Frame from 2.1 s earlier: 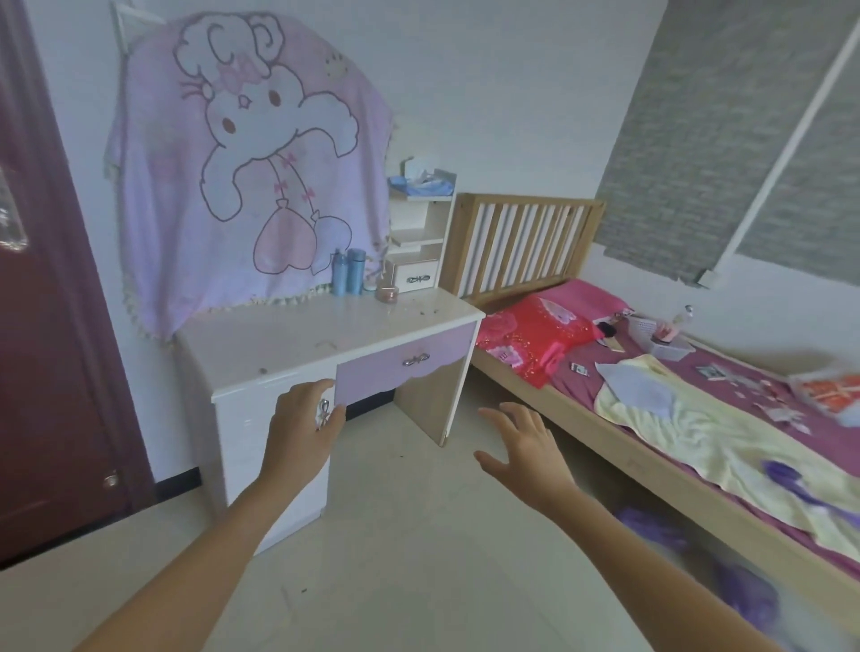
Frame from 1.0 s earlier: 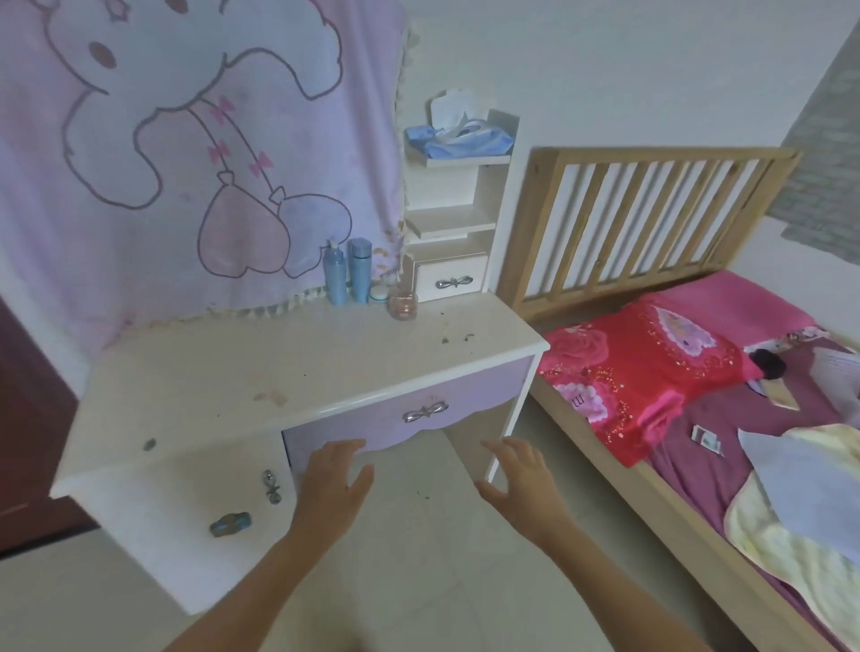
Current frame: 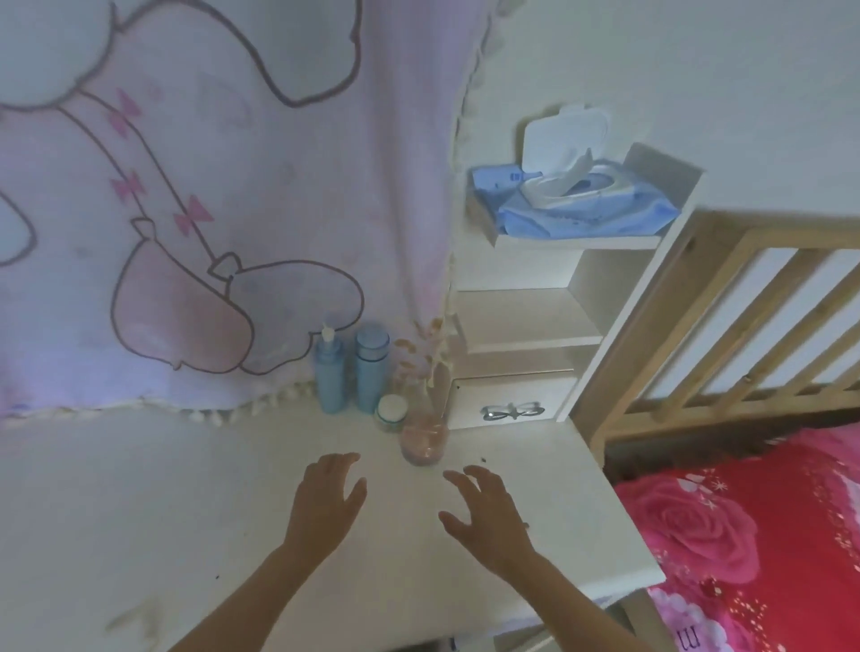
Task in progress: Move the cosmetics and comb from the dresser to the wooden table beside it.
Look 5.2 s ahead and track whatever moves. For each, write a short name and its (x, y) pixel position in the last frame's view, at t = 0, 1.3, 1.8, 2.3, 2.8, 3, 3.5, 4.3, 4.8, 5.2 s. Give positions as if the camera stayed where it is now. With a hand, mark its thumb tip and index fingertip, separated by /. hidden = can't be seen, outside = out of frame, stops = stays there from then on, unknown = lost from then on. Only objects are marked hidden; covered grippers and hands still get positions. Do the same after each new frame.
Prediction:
small cream jar with white lid: (392, 413) (398, 420) (374, 478) (262, 596) outside hidden hidden hidden hidden hidden
clear pink powder jar: (423, 441) (427, 448) (428, 453) (354, 509) outside outside hidden hidden hidden hidden
left hand: (365, 486)/(364, 484) (392, 429)/(397, 401) (397, 534)/(386, 463) (280, 590)/(228, 557) unknown
right hand: (439, 513)/(443, 479) (420, 466)/(424, 428) (419, 477)/(420, 433) (364, 535)/(332, 499) outside unknown

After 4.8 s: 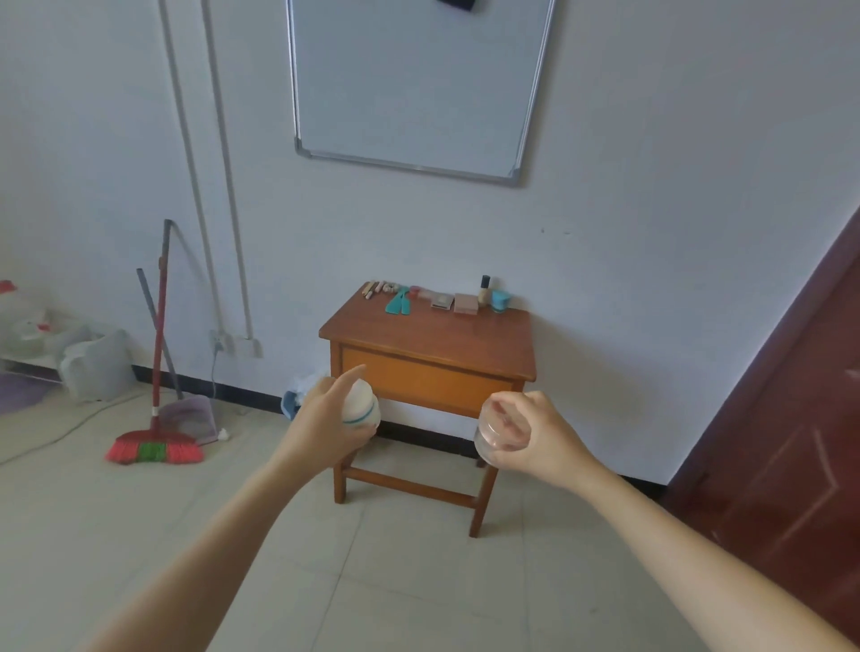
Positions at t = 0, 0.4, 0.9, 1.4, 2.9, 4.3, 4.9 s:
small cream jar with white lid: (359, 405) (387, 357) (429, 322) (469, 316) (489, 304) (489, 291) hidden
clear pink powder jar: (500, 432) (453, 375) (479, 324) (503, 313) (515, 289) (515, 285) hidden
left hand: (378, 419)/(364, 361) (400, 371)/(392, 334) (438, 332)/(429, 312) (475, 324)/(465, 309) (486, 324)/(481, 299) (553, 339)/(559, 342) (582, 353)/(600, 371)
right hand: (479, 449)/(485, 398) (443, 402)/(453, 372) (471, 345)/(475, 325) (495, 336)/(501, 323) (508, 313)/(516, 299) (593, 377)/(614, 369) (552, 411)/(591, 424)

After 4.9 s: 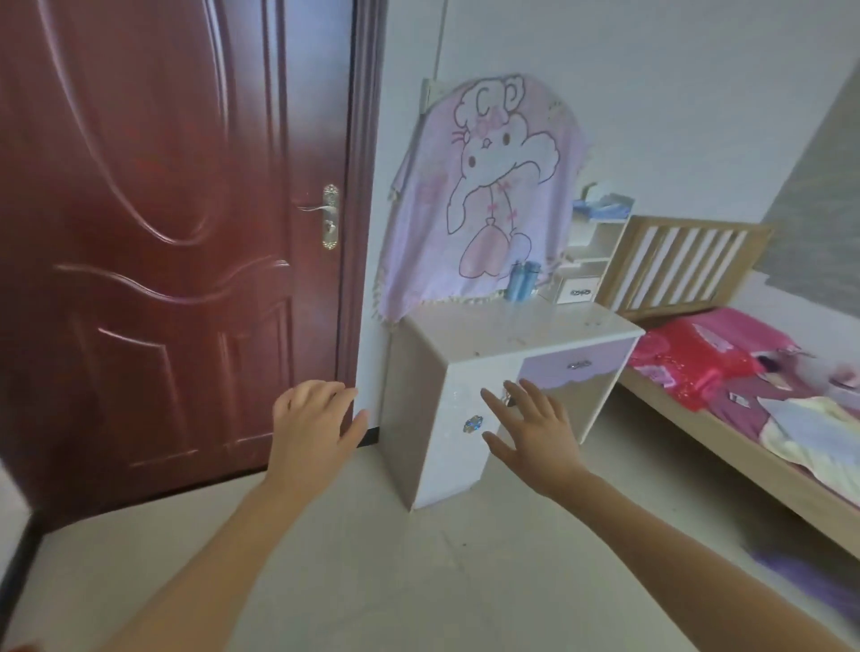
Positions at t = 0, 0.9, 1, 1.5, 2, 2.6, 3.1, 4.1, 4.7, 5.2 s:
blue pump bottle: (515, 281) (515, 281) (515, 281) (515, 281) (515, 281) (515, 281) (515, 281) (518, 286) (574, 322) (700, 411)
blue bottle with round cap: (528, 281) (528, 281) (528, 281) (528, 281) (528, 281) (528, 281) (528, 281) (534, 270) (555, 299) (623, 364)
left hand: (359, 408)/(351, 403) (614, 278)/(591, 258) (605, 259)/(586, 246) (592, 289)/(589, 272) (603, 276)/(584, 273) (547, 260)/(534, 256) (539, 271)/(520, 274) (524, 279)/(513, 273) (574, 314)/(580, 306) (692, 385)/(734, 391)
right hand: (485, 425)/(486, 393) (717, 321)/(719, 274) (705, 289)/(706, 245) (681, 284)/(684, 254) (655, 296)/(654, 272) (591, 276)/(590, 258) (549, 267)/(548, 254) (536, 274)/(532, 261) (563, 301)/(552, 283) (640, 365)/(639, 331)

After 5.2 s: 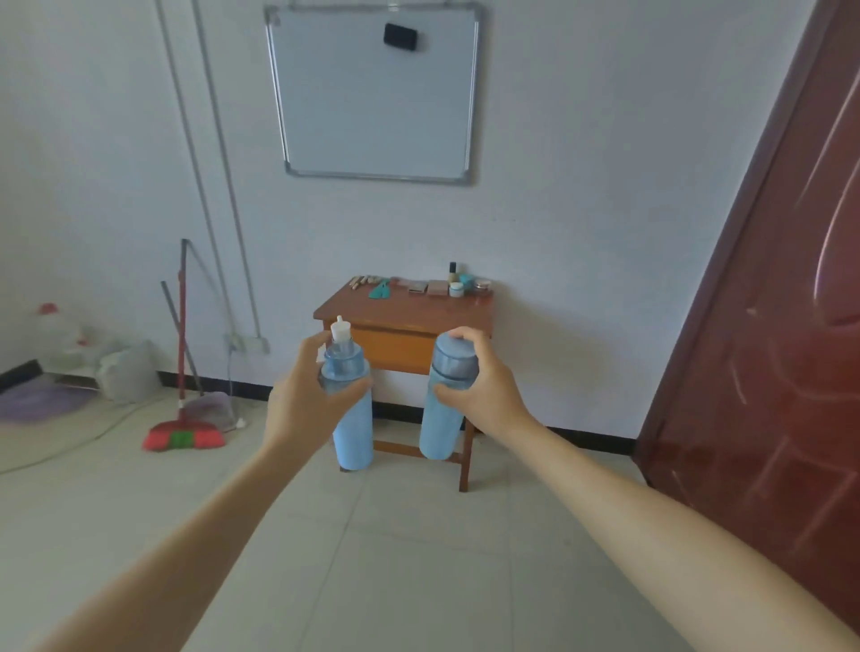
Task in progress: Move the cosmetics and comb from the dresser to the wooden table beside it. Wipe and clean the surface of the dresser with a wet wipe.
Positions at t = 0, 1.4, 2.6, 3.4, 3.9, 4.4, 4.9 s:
blue pump bottle: (348, 403) (410, 271) (449, 269) (445, 267) (445, 267) hidden hidden
blue bottle with round cap: (447, 397) (455, 280) (471, 272) (471, 275) (471, 275) hidden hidden
left hand: (368, 376)/(336, 333) (418, 267)/(405, 254) (454, 275)/(449, 265) (437, 282)/(430, 277) (443, 269)/(448, 267) (470, 277)/(488, 275) (372, 259)/(420, 271)
right hand: (429, 384)/(446, 336) (450, 275)/(455, 257) (465, 267)/(473, 254) (475, 280)/(489, 262) (469, 293)/(488, 282) (465, 295)/(484, 302) (351, 303)/(372, 302)

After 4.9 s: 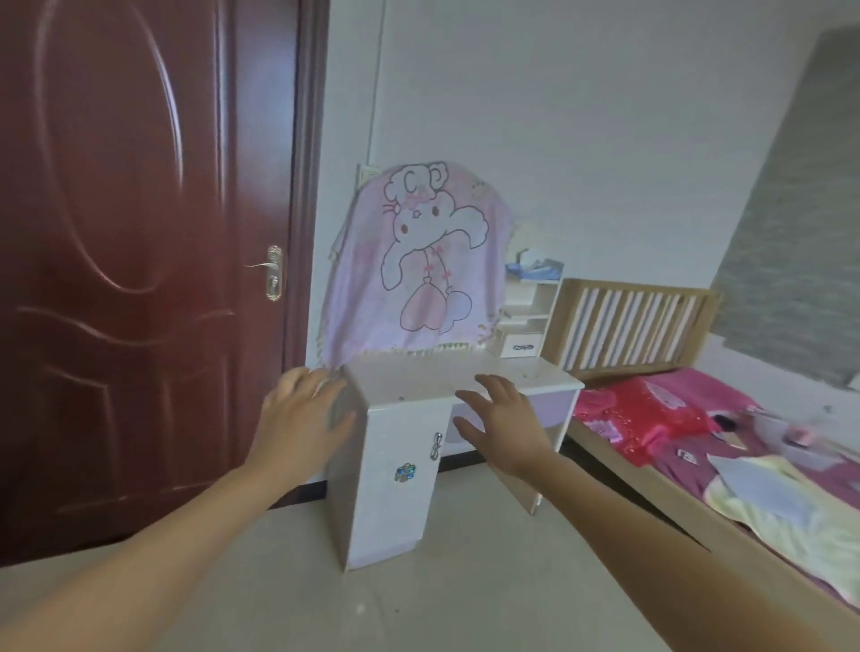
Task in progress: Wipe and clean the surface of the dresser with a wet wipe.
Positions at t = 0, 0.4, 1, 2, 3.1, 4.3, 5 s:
left hand: (355, 410)/(343, 379) (487, 358)/(470, 348) (522, 293)/(511, 285) (564, 263)/(551, 256) (540, 271)/(521, 272) stops
right hand: (453, 412)/(459, 383) (581, 378)/(580, 350) (592, 301)/(588, 284) (592, 276)/(588, 272) (538, 264)/(545, 267) stops

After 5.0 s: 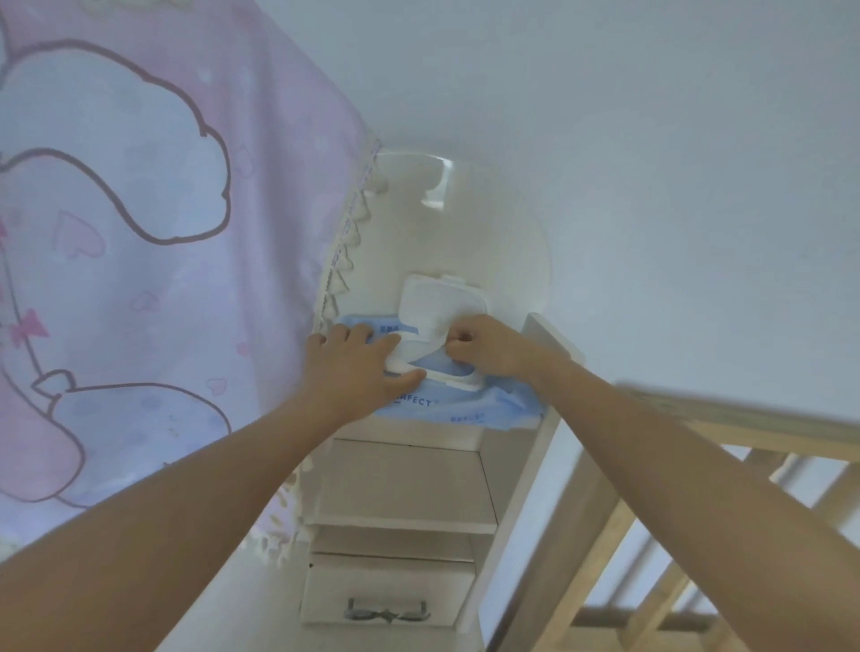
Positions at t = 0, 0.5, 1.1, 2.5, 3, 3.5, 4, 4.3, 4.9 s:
white wet wipe: (430, 344) (442, 339) (493, 296) outside outside outside outside outside outside
left hand: (419, 372)/(401, 326) (414, 376)/(396, 333) (417, 375)/(390, 349) outside outside outside outside outside outside
right hand: (452, 348)/(467, 348) (465, 321)/(469, 325) (584, 214)/(568, 217) (517, 608)/(512, 608) outside outside outside/(347, 646) outside outside

